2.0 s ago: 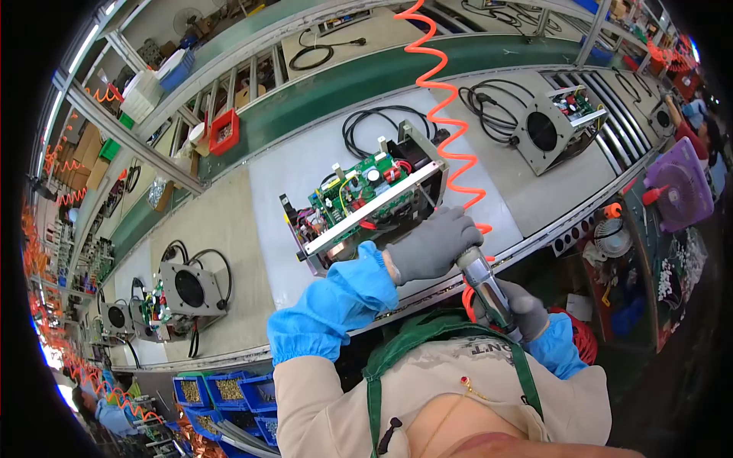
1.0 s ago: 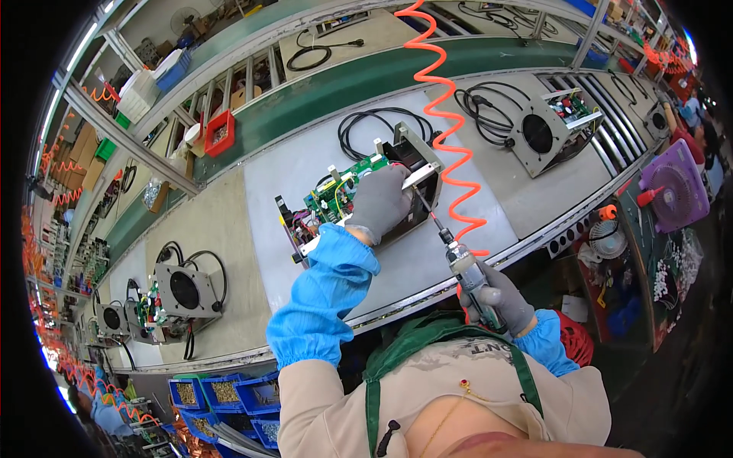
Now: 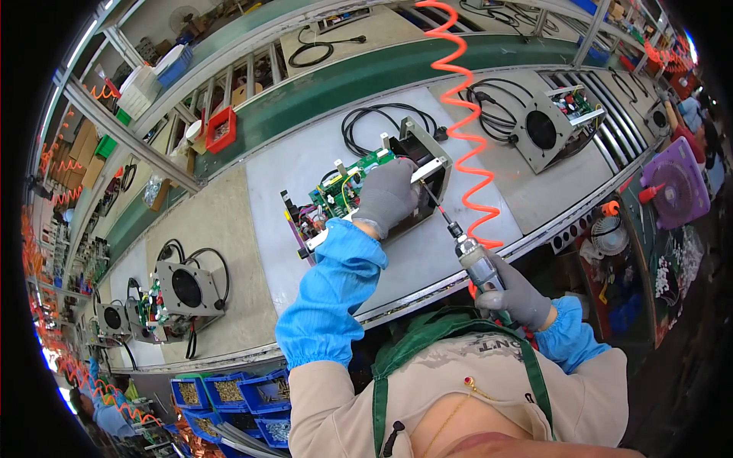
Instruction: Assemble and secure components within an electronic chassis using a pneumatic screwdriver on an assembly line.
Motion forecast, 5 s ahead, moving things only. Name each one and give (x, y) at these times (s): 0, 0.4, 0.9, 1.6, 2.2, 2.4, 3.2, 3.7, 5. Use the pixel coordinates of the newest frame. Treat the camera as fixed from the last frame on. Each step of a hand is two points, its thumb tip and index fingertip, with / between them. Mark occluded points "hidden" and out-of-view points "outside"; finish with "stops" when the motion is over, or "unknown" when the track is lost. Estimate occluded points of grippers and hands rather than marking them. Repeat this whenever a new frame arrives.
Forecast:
silver pneumatic screwdriver: (481, 269) (479, 265) (486, 269) (413, 313) (404, 345) (435, 346) (482, 314) (475, 271) (473, 265)
left hand: (415, 184)/(412, 174) (416, 188)/(412, 163) (364, 222)/(336, 191) (265, 405)/(259, 403) (271, 376)/(264, 382) (280, 373)/(273, 380) (445, 297)/(446, 281) (447, 219)/(456, 215) (439, 211)/(449, 206)
right hand: (481, 303)/(474, 254) (486, 295)/(474, 249) (504, 290)/(477, 257) (435, 311)/(415, 315) (420, 361)/(394, 345) (451, 366)/(421, 346) (496, 338)/(469, 301) (483, 290)/(474, 244) (496, 250)/(465, 254)

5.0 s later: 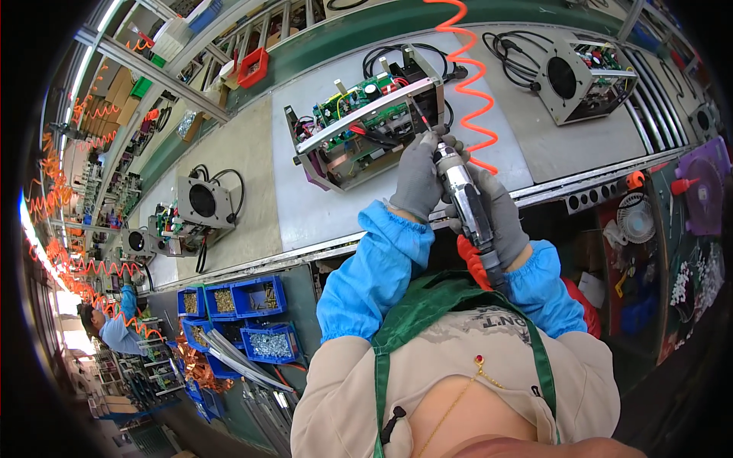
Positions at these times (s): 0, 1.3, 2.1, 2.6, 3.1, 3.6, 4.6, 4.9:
silver pneumatic screwdriver: (460, 190) (456, 187) (460, 190) (446, 228) (393, 261) (389, 264) (390, 292) (385, 295)
brass screw: hidden hidden hidden hidden hidden hidden (317, 265) (296, 276)
left hand: (429, 131)/(443, 130) (427, 128)/(441, 128) (432, 128)/(444, 126) (415, 196)/(419, 179) (298, 260)/(301, 252) (271, 291)/(266, 288) (304, 261)/(301, 250) (285, 285)/(279, 275)
right hand: (482, 174)/(453, 177) (462, 188)/(448, 199) (471, 180)/(452, 198) (451, 251)/(445, 254) (401, 245)/(391, 269) (404, 258)/(391, 263) (406, 319)/(378, 268) (407, 320)/(373, 274)

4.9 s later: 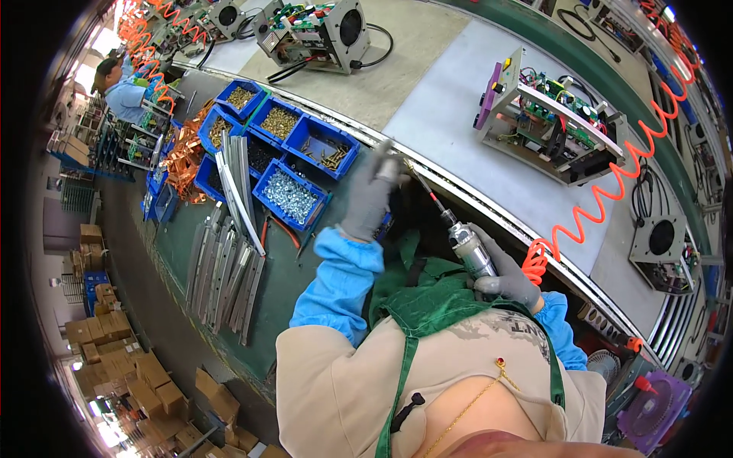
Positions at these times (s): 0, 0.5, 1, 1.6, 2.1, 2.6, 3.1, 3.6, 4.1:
silver pneumatic screwdriver: (473, 253) (491, 259) (557, 243) (561, 227) (569, 224) (581, 224) (580, 218) (566, 217) (550, 215)
brass screw: (410, 165) (444, 170) hidden hidden hidden hidden hidden hidden hidden
left hand: (379, 162)/(379, 148) (284, 189)/(279, 188) (478, 100)/(479, 95) (566, 106)/(564, 99) (565, 113)/(563, 105) (567, 117)/(565, 110) (568, 117)/(566, 110) (569, 114)/(565, 107) (563, 105)/(565, 108)
right hand: (479, 289)/(470, 226) (495, 292)/(491, 233) (556, 268)/(562, 223) (557, 252)/(566, 214) (576, 243)/(565, 214) (584, 214)/(584, 199) (590, 196)/(582, 193) (571, 203)/(574, 191) (548, 218)/(561, 198)

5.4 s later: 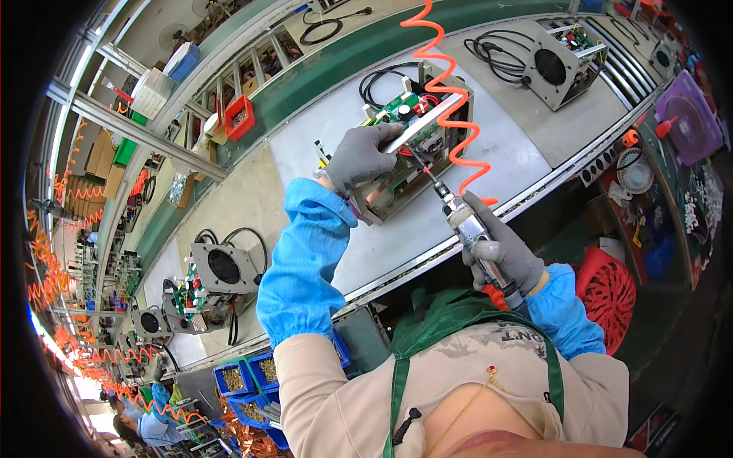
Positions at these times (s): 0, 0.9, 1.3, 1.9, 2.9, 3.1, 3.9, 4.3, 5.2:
silver pneumatic screwdriver: (471, 230) (466, 232) (464, 222) (462, 228) (465, 224) (466, 225) (530, 174) (528, 169) (523, 172)
left hand: (390, 157)/(399, 130) (391, 155)/(400, 130) (398, 158)/(401, 130) (406, 156)/(404, 134) (406, 155)/(404, 134) (406, 154)/(404, 133) (446, 121)/(462, 92) (444, 124)/(457, 91) (437, 119)/(459, 95)
right hand: (477, 253)/(465, 200) (472, 255)/(462, 201) (475, 244)/(467, 193) (471, 264)/(466, 205) (483, 248)/(466, 201) (478, 253)/(465, 200) (528, 222)/(513, 171) (526, 217)/(508, 169) (513, 217)/(497, 169)

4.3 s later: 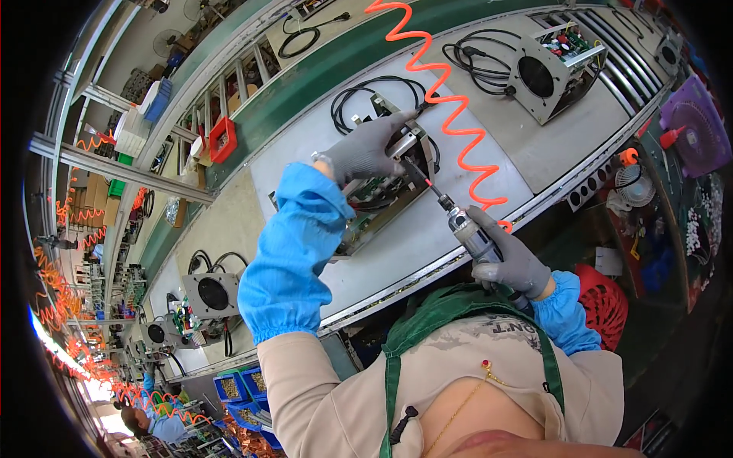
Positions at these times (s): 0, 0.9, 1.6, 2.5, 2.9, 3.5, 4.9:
silver pneumatic screwdriver: (473, 238) (464, 243) (460, 243) (470, 240) (494, 189) stops
open electronic chassis with green circuit board: (357, 181) (360, 186) (354, 182) (349, 190) (347, 189) (393, 153) (357, 183)
left hand: (399, 165)/(416, 124) (392, 159)/(420, 126) (387, 159)/(420, 126) (387, 257)/(387, 233) (269, 202)/(266, 195) (374, 230)/(362, 214) (356, 264)/(341, 260)
right hand: (479, 275)/(469, 214) (463, 276)/(456, 215) (464, 270)/(452, 215) (481, 261)/(473, 224) (434, 159)/(435, 129) (384, 87)/(387, 85) (476, 172)/(448, 151)

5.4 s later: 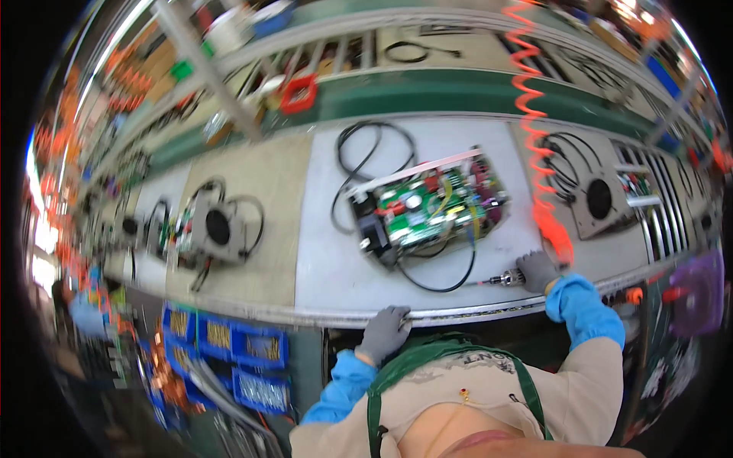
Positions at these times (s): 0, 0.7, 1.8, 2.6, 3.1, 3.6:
silver pneumatic screwdriver: (518, 276) (480, 289) (458, 329) (450, 335) (440, 335) (362, 351)
left hand: (410, 323)/(407, 310) (258, 357)/(251, 352) (323, 296)/(328, 286) (379, 269)/(393, 269) (370, 264)/(378, 273) (307, 296)/(314, 283)
right hand: (524, 281)/(521, 267) (488, 305)/(492, 288) (462, 336)/(448, 309) (466, 366)/(456, 309) (465, 365)/(452, 306) (420, 351)/(396, 303)

